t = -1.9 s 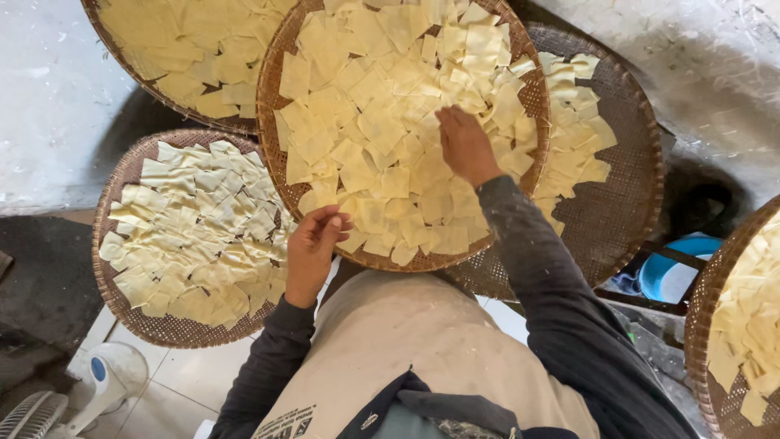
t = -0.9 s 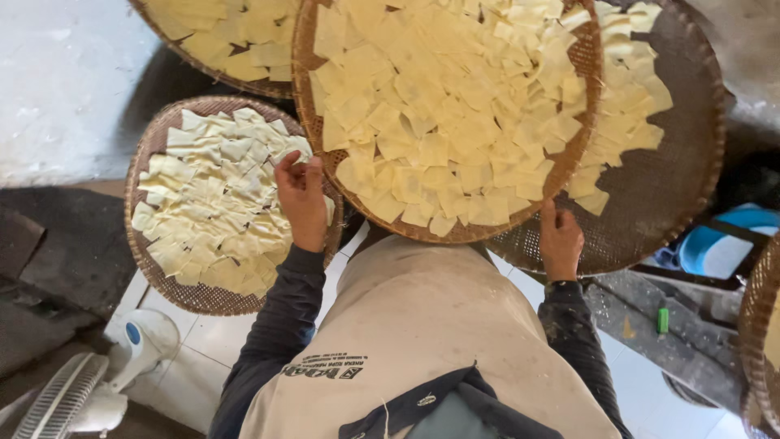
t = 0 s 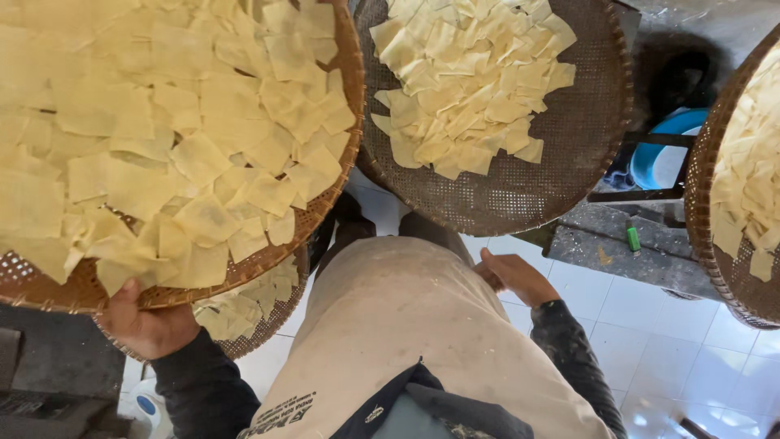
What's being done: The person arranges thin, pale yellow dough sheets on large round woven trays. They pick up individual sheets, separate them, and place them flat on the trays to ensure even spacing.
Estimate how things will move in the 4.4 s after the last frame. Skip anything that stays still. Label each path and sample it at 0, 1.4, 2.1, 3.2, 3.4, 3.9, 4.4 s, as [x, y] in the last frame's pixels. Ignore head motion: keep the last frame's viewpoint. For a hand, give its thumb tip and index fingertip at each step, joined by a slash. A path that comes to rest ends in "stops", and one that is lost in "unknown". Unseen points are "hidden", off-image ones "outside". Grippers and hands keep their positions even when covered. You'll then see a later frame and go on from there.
light brown woven tray of dough sheets: [146, 122] hidden [526, 98] stops
dark brown woven tray of dough sheets: [490, 98] [466, 92] [363, 48] [306, 57] [302, 62] [331, 29] [331, 29]
pale yellow square dough sheet: hidden hidden hidden hidden hidden [348, 94] [383, 117]
left hand: [126, 289]/[109, 257] [339, 171]/[337, 165] [312, 172]/[330, 160] [277, 200]/[208, 188] [281, 203]/[204, 194] [322, 143]/[291, 110] [370, 122]/[360, 106]
right hand: [484, 251]/[471, 267] [543, 251]/[542, 211] [467, 166]/[455, 148] [327, 76]/[342, 59] [329, 74]/[338, 65] [387, 74]/[384, 82] [393, 125]/[388, 110]

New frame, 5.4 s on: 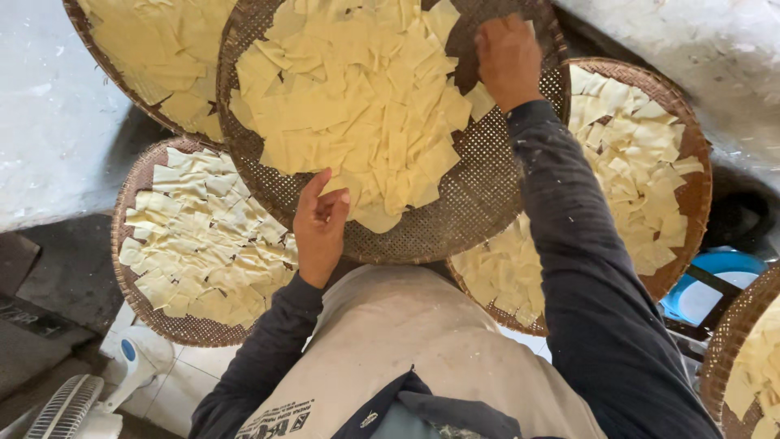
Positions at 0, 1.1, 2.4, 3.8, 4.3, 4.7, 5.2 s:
pale yellow square dough sheet: [524, 30] [473, 81] stops
small pale yellow dough sheet: hidden hidden hidden hidden hidden [409, 153] [399, 169]
left hand: [344, 200]/[326, 175] [303, 142]/[288, 110] [400, 63]/[408, 52] [373, 181]/[366, 164] [265, 249]/[251, 239] [274, 256]/[262, 243] [315, 210]/[307, 197]
right hand: [482, 39]/[485, 36] [330, 118]/[327, 112] [517, 219]/[520, 209] [539, 126]/[541, 109] [420, 145]/[407, 128] [413, 150]/[414, 141] [414, 162]/[414, 153]

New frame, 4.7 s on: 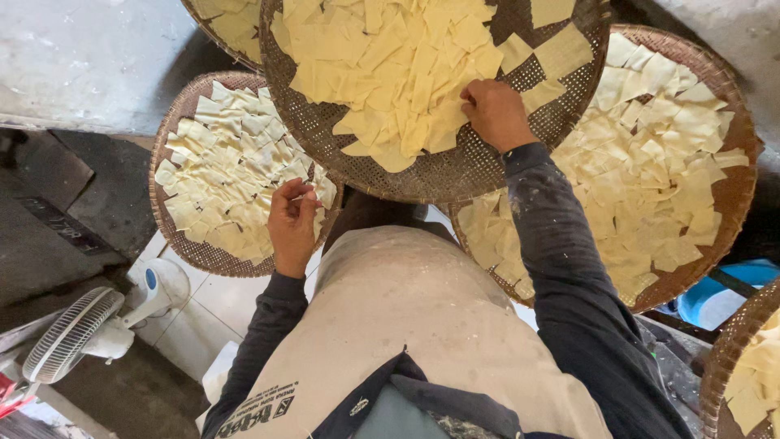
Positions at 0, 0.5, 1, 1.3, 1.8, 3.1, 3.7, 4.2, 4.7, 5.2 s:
small pale yellow dough sheet: [461, 107] [451, 119] [452, 145] [460, 150] [552, 126] [562, 116] stops
pale yellow dough sheet: hidden hidden hidden hidden hidden [461, 77] [445, 121] [536, 142] [532, 131] [532, 131]
left hand: [312, 195]/[301, 181] [360, 152]/[354, 137] [439, 135]/[441, 130] [446, 142]/[446, 130] [352, 160]/[348, 150] [360, 135]/[357, 122] [432, 112]/[433, 104] [404, 133]/[398, 108] [369, 136]/[362, 122] [306, 173]/[301, 163]
right hand: [465, 106]/[467, 97] [466, 115]/[467, 106] [470, 150]/[475, 147] [479, 153]/[475, 145] [556, 144]/[569, 143] [453, 78]/[458, 71] [461, 118]/[465, 98] [559, 132]/[554, 111] [470, 115]/[468, 109] outside

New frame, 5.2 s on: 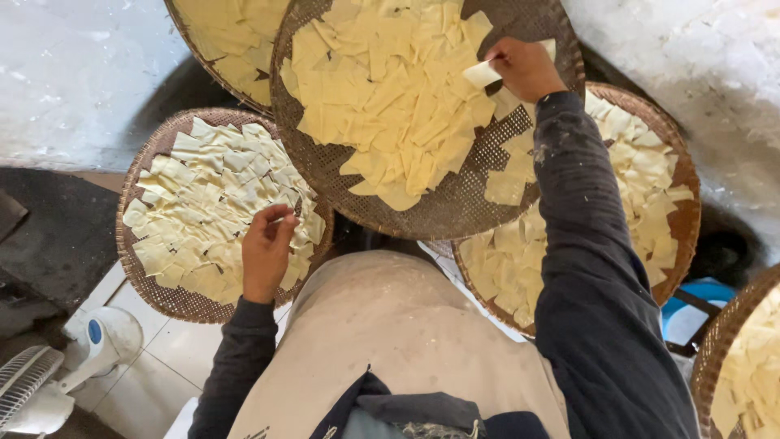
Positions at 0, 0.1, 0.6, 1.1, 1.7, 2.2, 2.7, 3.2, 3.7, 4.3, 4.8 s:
pale yellow rectangular dough sheet: [483, 74] [501, 42] outside stops
pale yellow square dough sheet: hidden hidden outside [465, 8] outside outside outside outside outside outside hidden
pale yellow dough sheet: hidden hidden hidden hidden hidden hidden hidden hidden hidden [424, 9] [376, 146]
left hand: [291, 218]/[286, 209] [278, 228]/[274, 220] [255, 238]/[250, 231] [266, 227]/[261, 220] [245, 261]/[240, 257] [242, 276]/[238, 271] [243, 276]/[239, 271] [245, 278]/[240, 274] [246, 253]/[242, 248] [257, 242]/[254, 234] [366, 158]/[362, 136]
right hand: [494, 61]/[493, 57] [512, 24]/[513, 20] [465, 20]/[467, 15] outside outside outside outside [403, 25]/[417, 22] [401, 17]/[408, 13] [431, 8]/[433, 3] [393, 134]/[390, 129]

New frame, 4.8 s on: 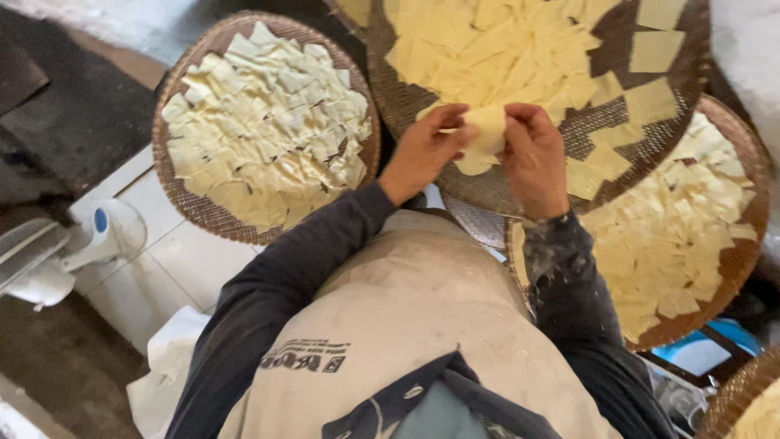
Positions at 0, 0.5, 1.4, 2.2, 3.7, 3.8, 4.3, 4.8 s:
pale yellow dough sheet: [485, 127] [498, 139] [542, 163] [602, 189] stops
pale yellow dough sheet: hidden hidden [466, 140] [493, 179] [551, 200] stops
pale yellow dough sheet: hidden hidden hidden hidden [571, 118] [568, 120] [557, 167] [534, 187]
left hand: [467, 135]/[464, 111] [491, 173]/[487, 127] [459, 129]/[459, 120] [502, 163]/[505, 168] [441, 136]/[441, 123] [459, 143]/[460, 124] [525, 173]/[527, 156] [503, 168]/[504, 154]
right hand: [507, 119]/[503, 114] [500, 148]/[513, 135] [563, 166]/[575, 139] [524, 182]/[533, 163] [565, 112]/[570, 106] [569, 117]/[569, 114] [546, 163]/[543, 146] [522, 184]/[517, 170]

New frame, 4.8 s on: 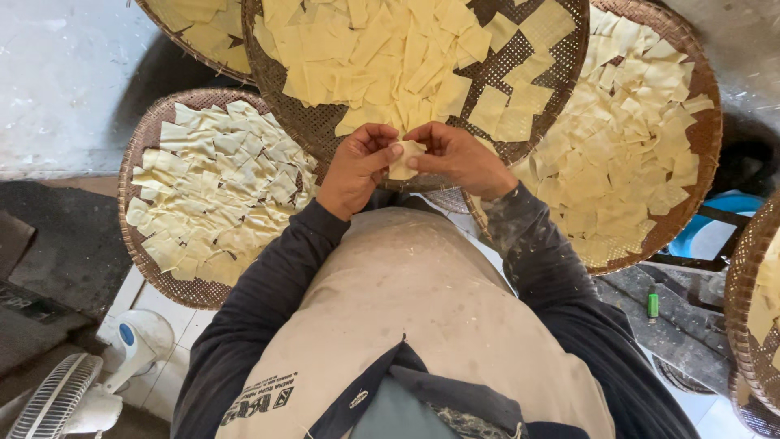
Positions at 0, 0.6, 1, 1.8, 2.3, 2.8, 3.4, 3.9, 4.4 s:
pale yellow dough sheet: [406, 159] [465, 9] outside outside stops
pale yellow dough sheet: hidden hidden hidden hidden [422, 65] [366, 116] [344, 148] [350, 171] [349, 154]
left hand: [396, 149]/[393, 134] [303, 173]/[298, 165] [254, 214]/[251, 209] [275, 177]/[272, 169] [312, 153]/[310, 144] [352, 108]/[353, 95] [343, 147]/[341, 137] [346, 166]/[349, 165] [330, 161]/[329, 159]
right hand: [414, 156]/[408, 144] outside/[475, 7] outside [425, 81]/[415, 63] [429, 60]/[425, 58] [375, 97]/[367, 86] [348, 144]/[348, 138] [345, 156]/[349, 159] [348, 121]/[352, 138]

